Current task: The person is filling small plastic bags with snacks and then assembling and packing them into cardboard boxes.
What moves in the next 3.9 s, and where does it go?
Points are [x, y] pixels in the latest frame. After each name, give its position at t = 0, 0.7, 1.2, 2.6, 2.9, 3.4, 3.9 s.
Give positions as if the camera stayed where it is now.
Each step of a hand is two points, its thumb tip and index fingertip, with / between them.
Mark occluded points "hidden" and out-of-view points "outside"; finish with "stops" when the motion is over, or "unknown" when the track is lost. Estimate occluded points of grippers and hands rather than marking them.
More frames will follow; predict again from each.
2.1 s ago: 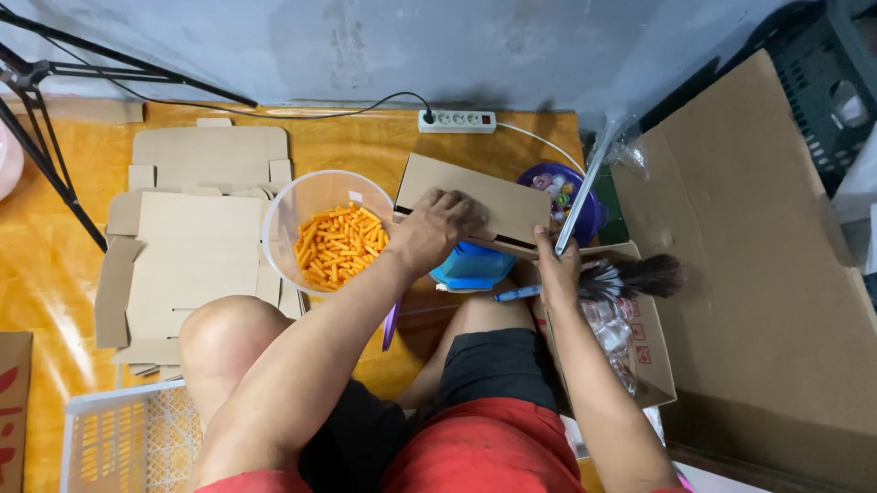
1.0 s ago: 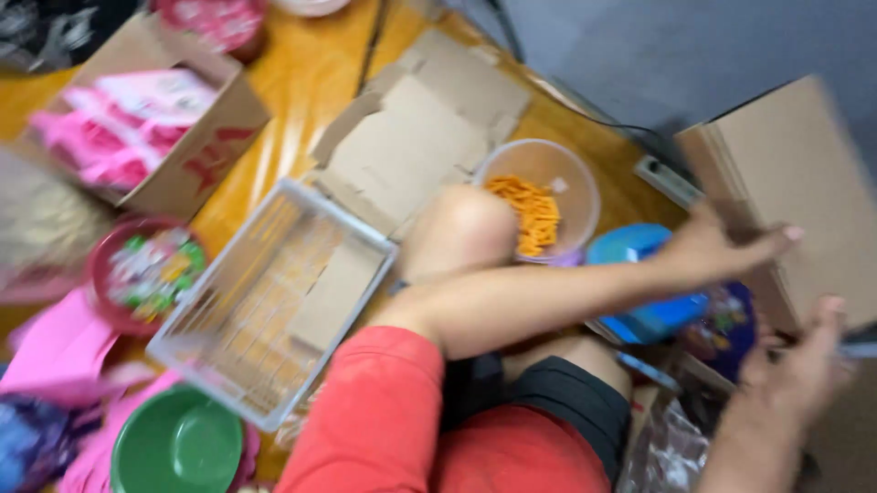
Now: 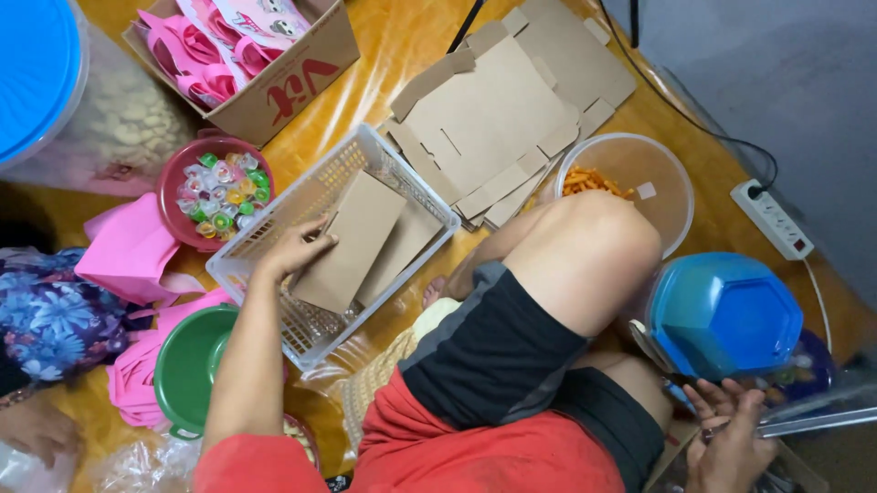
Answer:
metal tongs: [815, 418] [834, 404] [797, 365] [548, 112] [517, 123] [665, 180] [688, 289]
round purple lid: [665, 298] [665, 298] [665, 298] [643, 199] [617, 185] [623, 190] [623, 190]
foldable brown cardboard box: [482, 123] [482, 123] [482, 123] [482, 123] [482, 123] [482, 123] [492, 105]
left hand: [333, 241]/[325, 223] [354, 234]/[344, 229] [376, 166]/[374, 158] [565, 143]/[545, 168] [601, 159]/[577, 182] [495, 167]/[493, 170] [443, 101]/[427, 90]
right hand: [760, 392]/[740, 388] [730, 393]/[726, 410] [683, 364]/[690, 387] [557, 193]/[578, 191] [536, 200]/[556, 190] [616, 241]/[629, 258] [621, 376]/[641, 357]

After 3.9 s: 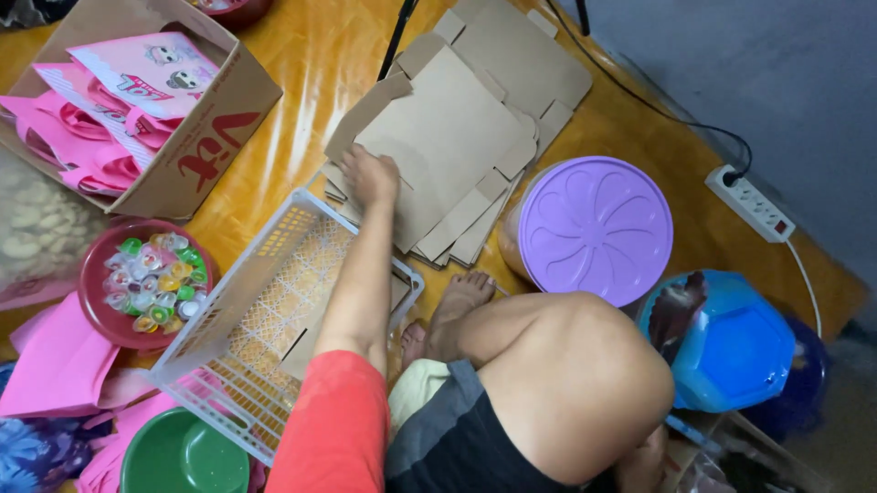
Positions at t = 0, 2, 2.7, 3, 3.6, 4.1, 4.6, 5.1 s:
metal tongs: [671, 322] outside outside outside outside outside stops
foldable brown cardboard box: [436, 148] [855, 262] outside outside outside outside outside outside
left hand: [380, 161]/[361, 152] outside outside outside outside outside outside outside
right hand: [618, 428]/[635, 401] outside outside outside outside outside outside outside

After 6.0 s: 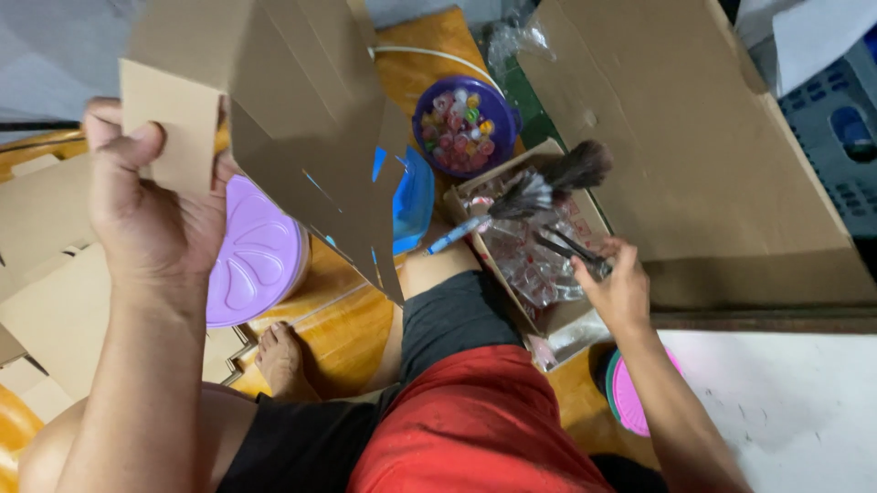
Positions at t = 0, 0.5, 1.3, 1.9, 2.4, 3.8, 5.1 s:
foldable brown cardboard box: [295, 123] [298, 126] [305, 131] [304, 132] [292, 132] [347, 185] [345, 179]
feather duster with blue handle: [528, 194] [528, 194] [528, 194] [528, 194] [528, 194] [547, 157] [380, 201]
left hand: [155, 140]/[136, 133] [157, 142]/[138, 130] [165, 142]/[146, 133] [165, 143]/[148, 133] [146, 141]/[128, 132] [214, 191]/[211, 190] [247, 221]/[248, 208]
right hand: [576, 267]/[612, 246] [570, 259]/[607, 243] [574, 242]/[607, 219] [560, 241]/[583, 246] [573, 265]/[581, 253] [520, 214]/[523, 213] [465, 275]/[476, 273]

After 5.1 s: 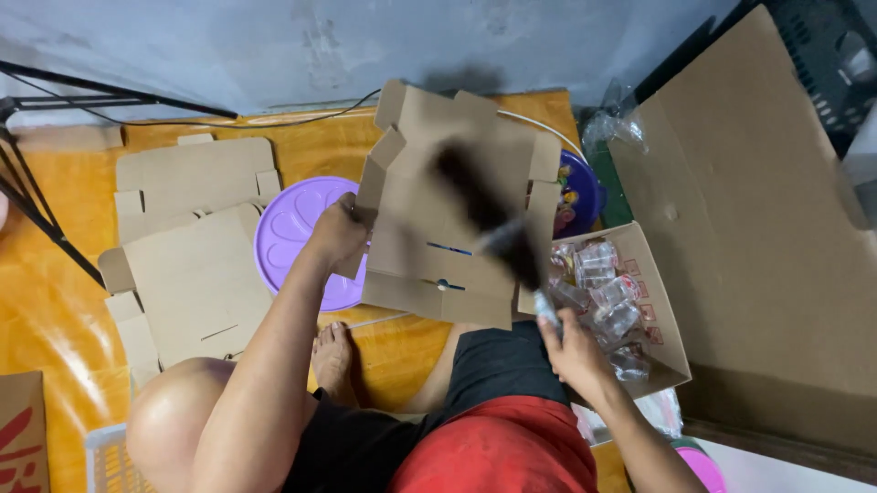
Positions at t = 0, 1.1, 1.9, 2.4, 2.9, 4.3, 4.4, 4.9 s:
foldable brown cardboard box: [455, 205] [500, 233] [445, 217] [451, 224] [454, 218] [474, 165] [520, 152] [489, 227]
feather duster with blue handle: [497, 233] [687, 171] [435, 189] [455, 211] [454, 238] [662, 336] stops
left hand: [364, 221]/[365, 210] [462, 279]/[442, 221] [389, 204]/[396, 197] [383, 212]/[387, 212] [374, 207]/[377, 205] [336, 121]/[378, 121] [270, 104]/[307, 103] [370, 146]/[384, 145]
right hand: [545, 320]/[552, 321] [602, 246]/[610, 249] [504, 305]/[515, 291] [530, 294]/[537, 289] [517, 319]/[524, 309] [562, 238]/[571, 230] [602, 222]/[607, 214] [606, 222]/[593, 208]

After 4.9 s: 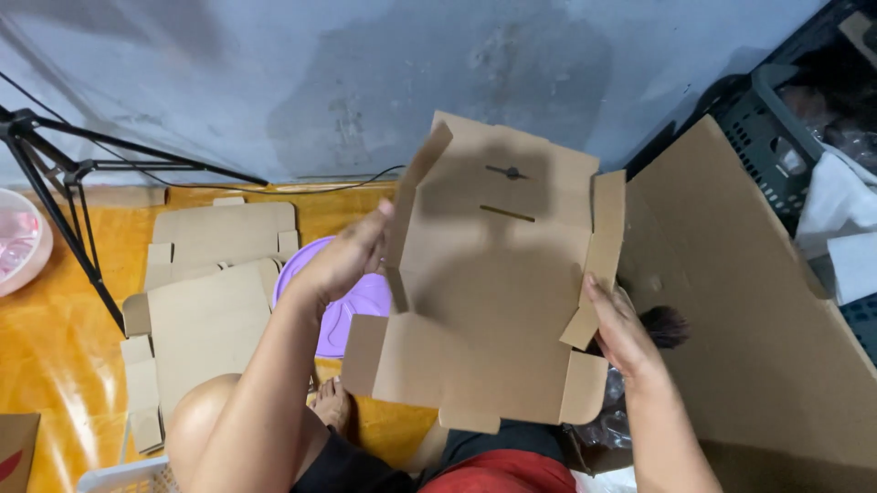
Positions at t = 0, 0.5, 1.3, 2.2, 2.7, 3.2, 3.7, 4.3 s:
foldable brown cardboard box: [491, 281] [486, 294] [484, 324] [478, 346] [459, 155] [494, 187] [500, 222] [500, 234]
left hand: [395, 208]/[404, 210] [399, 219]/[412, 192] [403, 212]/[406, 193] [439, 289]/[442, 263] [414, 224]/[396, 216] [349, 174]/[371, 155] [396, 202]/[411, 196] [387, 205]/[379, 177]
right hand: [591, 279]/[580, 270] [626, 264]/[610, 236] [604, 261]/[603, 219] [526, 269]/[529, 248] [527, 277]/[563, 247] [580, 265]/[586, 234] [615, 244]/[592, 245] [605, 239]/[614, 227]

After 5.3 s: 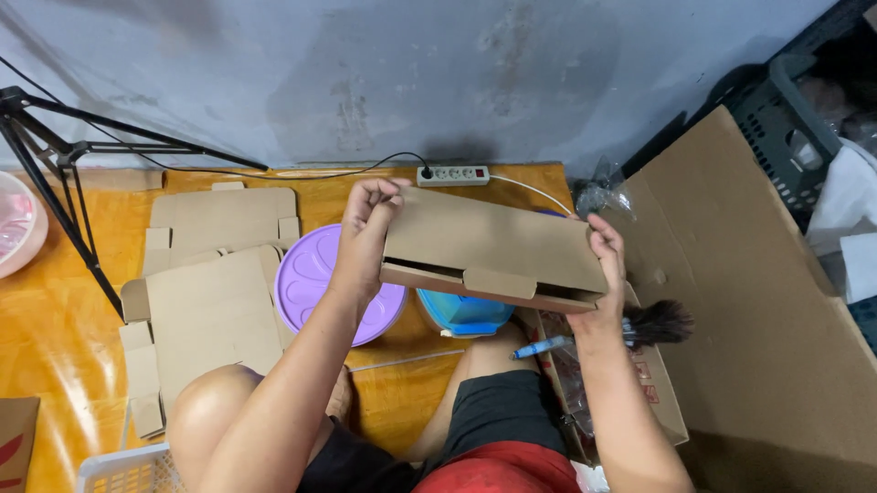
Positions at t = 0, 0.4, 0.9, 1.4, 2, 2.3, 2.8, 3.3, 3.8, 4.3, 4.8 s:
foldable brown cardboard box: [493, 249] [482, 246] [476, 258] [469, 261] [469, 261] [469, 261] [469, 261] [472, 261] [474, 268] stops
sealed clear plastic water cup: hidden hidden hidden hidden hidden [622, 372] [640, 374] [598, 342] [537, 294] [499, 278] [501, 277]
left hand: [395, 202]/[395, 192] [400, 213]/[394, 206] [438, 252]/[397, 222] [423, 246]/[405, 215] [384, 288]/[379, 252] [398, 301]/[395, 267] [412, 296]/[405, 257] [422, 301]/[426, 240] [416, 258]/[422, 248] stops
right hand: [601, 238]/[594, 222] [568, 229]/[568, 230] [573, 232]/[548, 234] [667, 328]/[661, 325] [631, 373]/[652, 372] [619, 362]/[635, 374] [672, 366]/[660, 364] [629, 334]/[608, 314] [566, 306]/[565, 281] [511, 273]/[520, 260] [515, 288]/[526, 271]

